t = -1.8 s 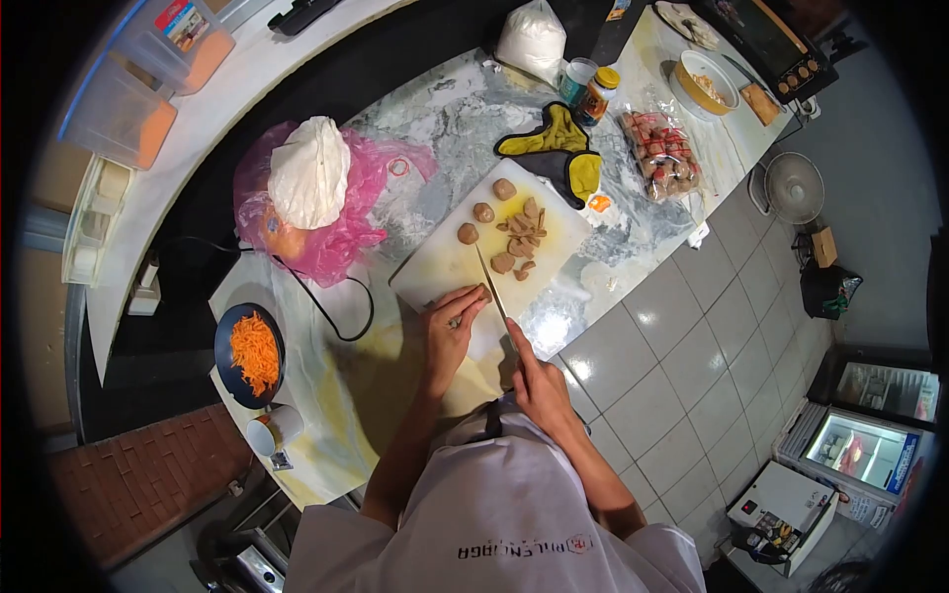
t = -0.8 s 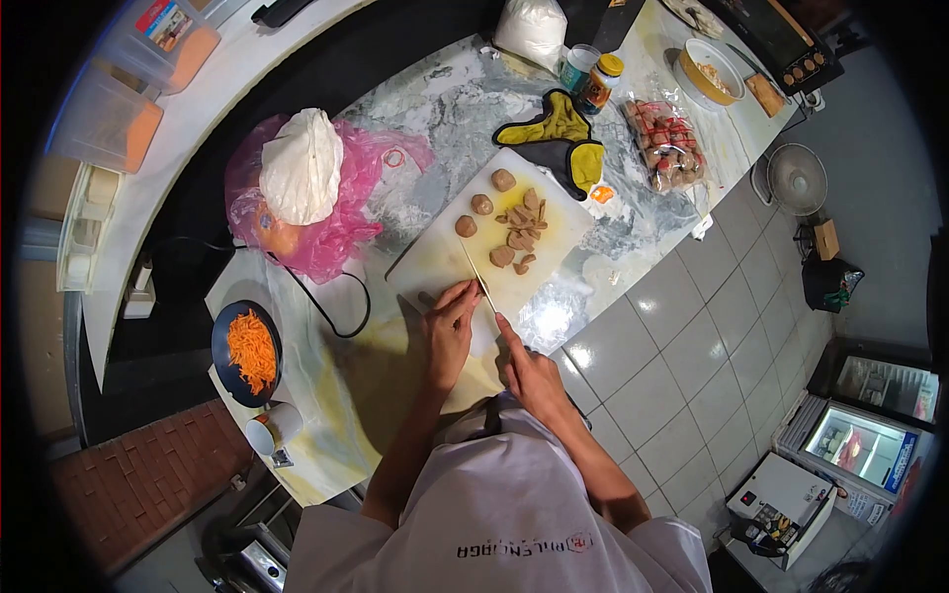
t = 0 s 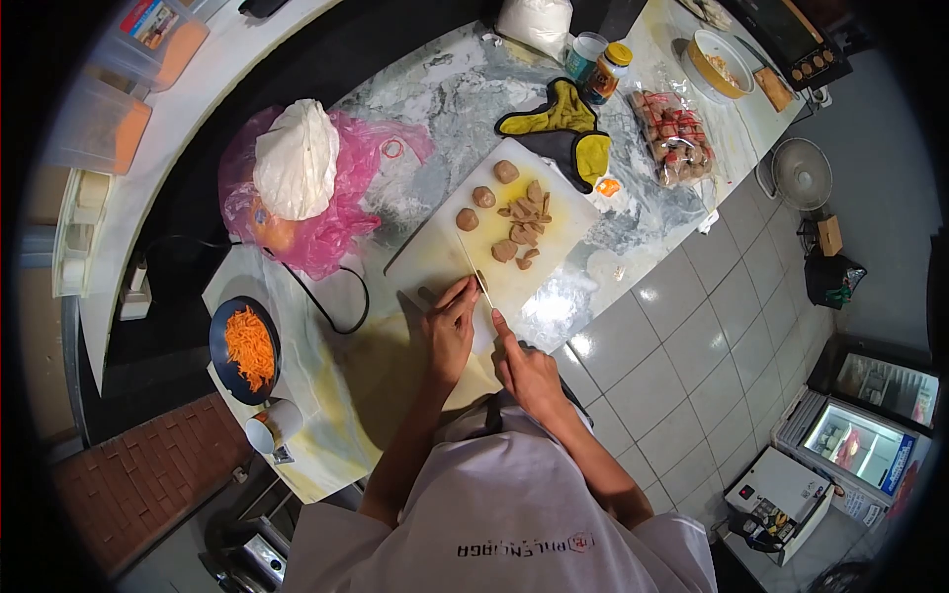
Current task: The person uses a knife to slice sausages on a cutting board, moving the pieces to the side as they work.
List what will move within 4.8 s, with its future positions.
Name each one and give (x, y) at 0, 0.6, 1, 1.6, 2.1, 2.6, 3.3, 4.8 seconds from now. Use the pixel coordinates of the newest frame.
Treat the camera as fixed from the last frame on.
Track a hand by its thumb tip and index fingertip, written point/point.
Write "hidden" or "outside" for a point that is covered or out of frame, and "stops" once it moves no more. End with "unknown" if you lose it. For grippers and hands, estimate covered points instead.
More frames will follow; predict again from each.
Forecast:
kitchen knife: (483, 289) (483, 291) (479, 289) (479, 286) (478, 300) (525, 302) (519, 313) (504, 294)
right hand: (504, 362)/(499, 310) (498, 363)/(495, 309) (498, 362)/(493, 307) (499, 358)/(495, 304) (512, 366)/(499, 311) (555, 376)/(546, 320) (537, 386)/(537, 330) (543, 361)/(529, 306)

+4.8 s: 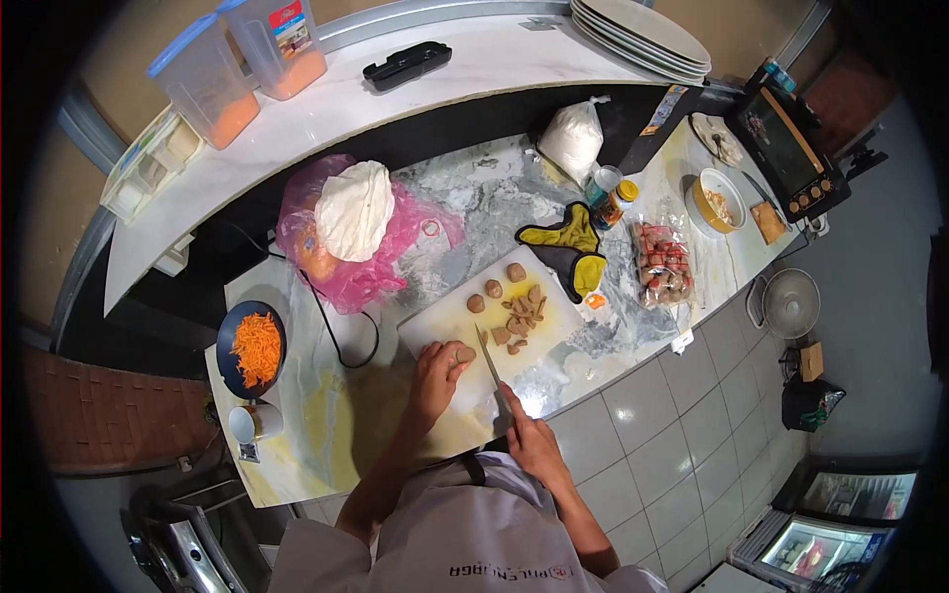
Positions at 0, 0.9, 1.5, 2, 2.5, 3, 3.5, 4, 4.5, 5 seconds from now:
left hand: (465, 364)/(464, 349) (470, 354)/(472, 332) (464, 349)/(469, 342) (468, 360)/(469, 345) (472, 376)/(468, 346) (462, 385)/(461, 348) (463, 384)/(463, 346) (468, 384)/(462, 344) (465, 379)/(462, 344) (470, 377)/(463, 345)
right hand: (511, 430)/(510, 383) (506, 437)/(509, 385) (509, 441)/(509, 391) (503, 443)/(505, 392) (504, 440)/(504, 390) (497, 438)/(497, 388) (493, 441)/(493, 392) (494, 435)/(489, 384) (511, 427)/(502, 378) (501, 429)/(500, 378)

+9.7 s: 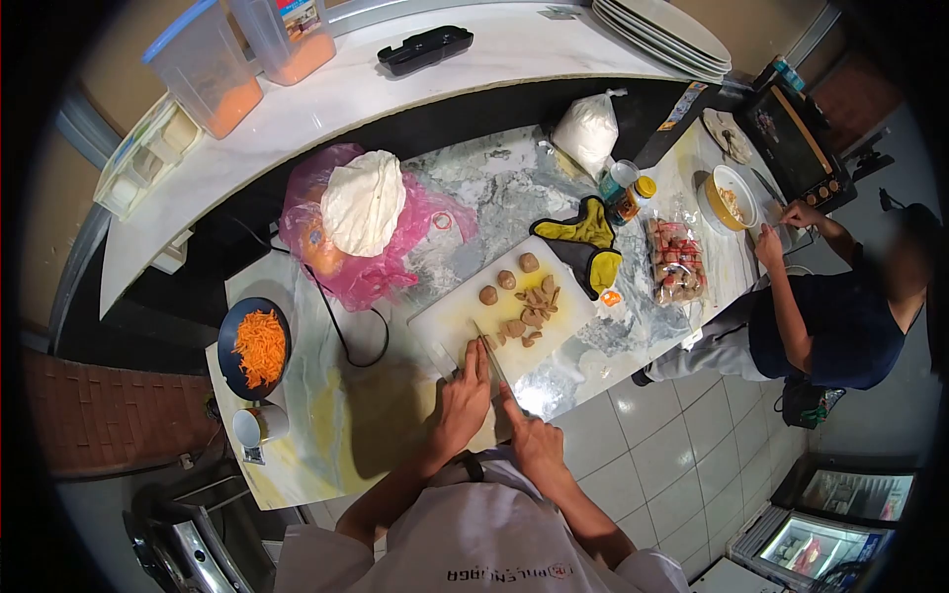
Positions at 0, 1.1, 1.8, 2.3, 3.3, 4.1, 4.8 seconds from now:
left hand: (477, 381)/(476, 344) (482, 355)/(481, 344) (482, 354)/(485, 337) (479, 358)/(485, 335) (481, 347)/(481, 337) stops

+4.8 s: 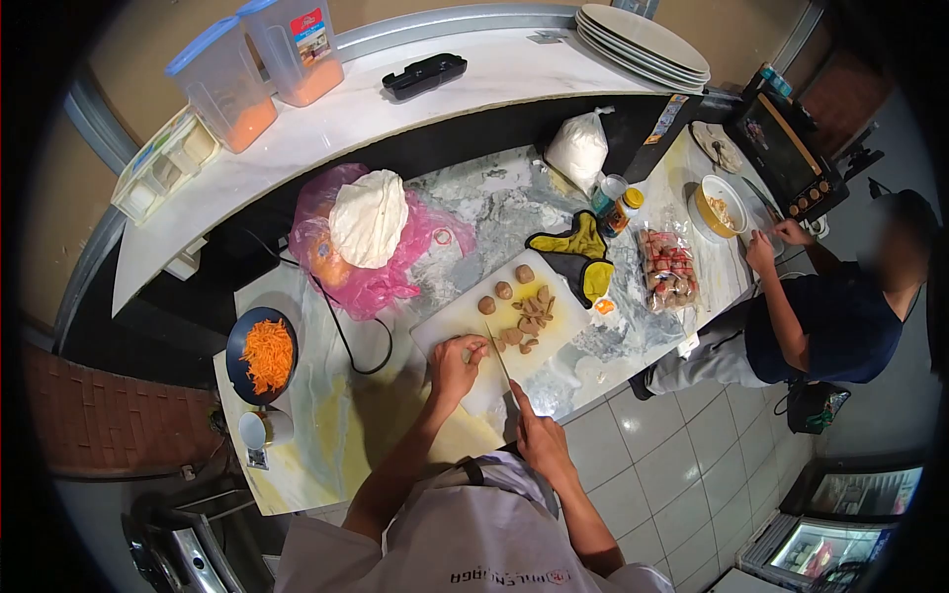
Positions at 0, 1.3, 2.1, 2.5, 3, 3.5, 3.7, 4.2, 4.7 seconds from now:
right hand: (521, 430)/(518, 380) (524, 430)/(521, 380) (521, 430)/(521, 381) (517, 431)/(518, 379) (514, 433)/(513, 383) (507, 435)/(507, 384) (505, 434)/(506, 385) (504, 430)/(496, 383) (521, 428)/(514, 384)

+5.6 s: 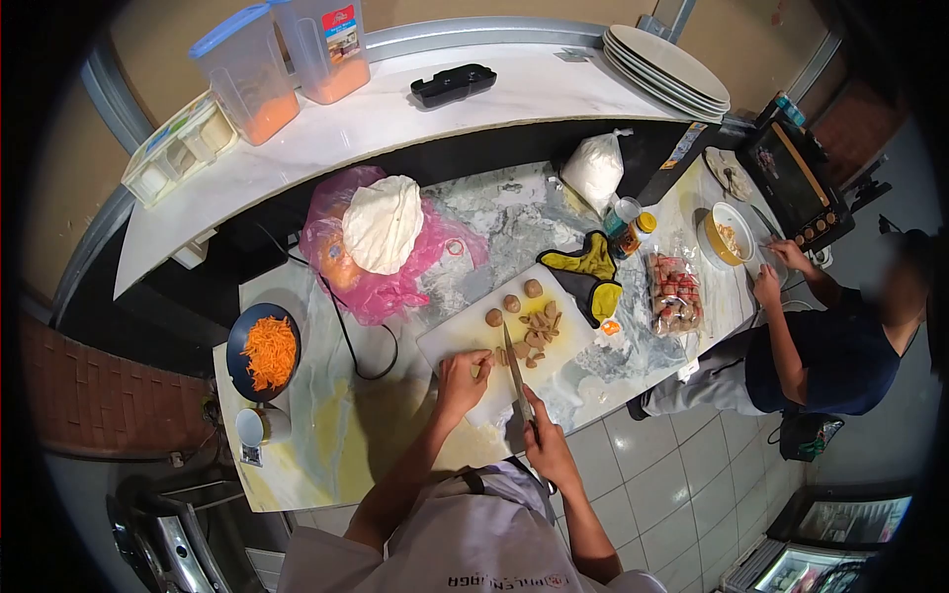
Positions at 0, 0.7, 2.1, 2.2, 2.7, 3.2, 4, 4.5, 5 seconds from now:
kitchen knife: (516, 374) (512, 383) (505, 379) (503, 381) (504, 384) (507, 382) (496, 384) (492, 378) (500, 366)
brown sausage piece: (491, 359) (485, 332) (484, 357) (487, 358) (489, 358) (483, 361) stops
left hand: (490, 362)/(488, 354) (481, 334)/(486, 335) (487, 361)/(481, 350) (487, 364)/(483, 349) (486, 369)/(491, 355) (477, 390)/(487, 358) (484, 395)/(485, 357) (489, 394)/(483, 355) (482, 390)/(484, 353)
right hand: (528, 428)/(529, 387) (525, 437)/(525, 396) (514, 434)/(518, 391) (514, 436)/(515, 394) (517, 439)/(517, 398) (517, 445)/(521, 396) (497, 446)/(505, 397) (501, 439)/(498, 393) (519, 422)/(508, 378)

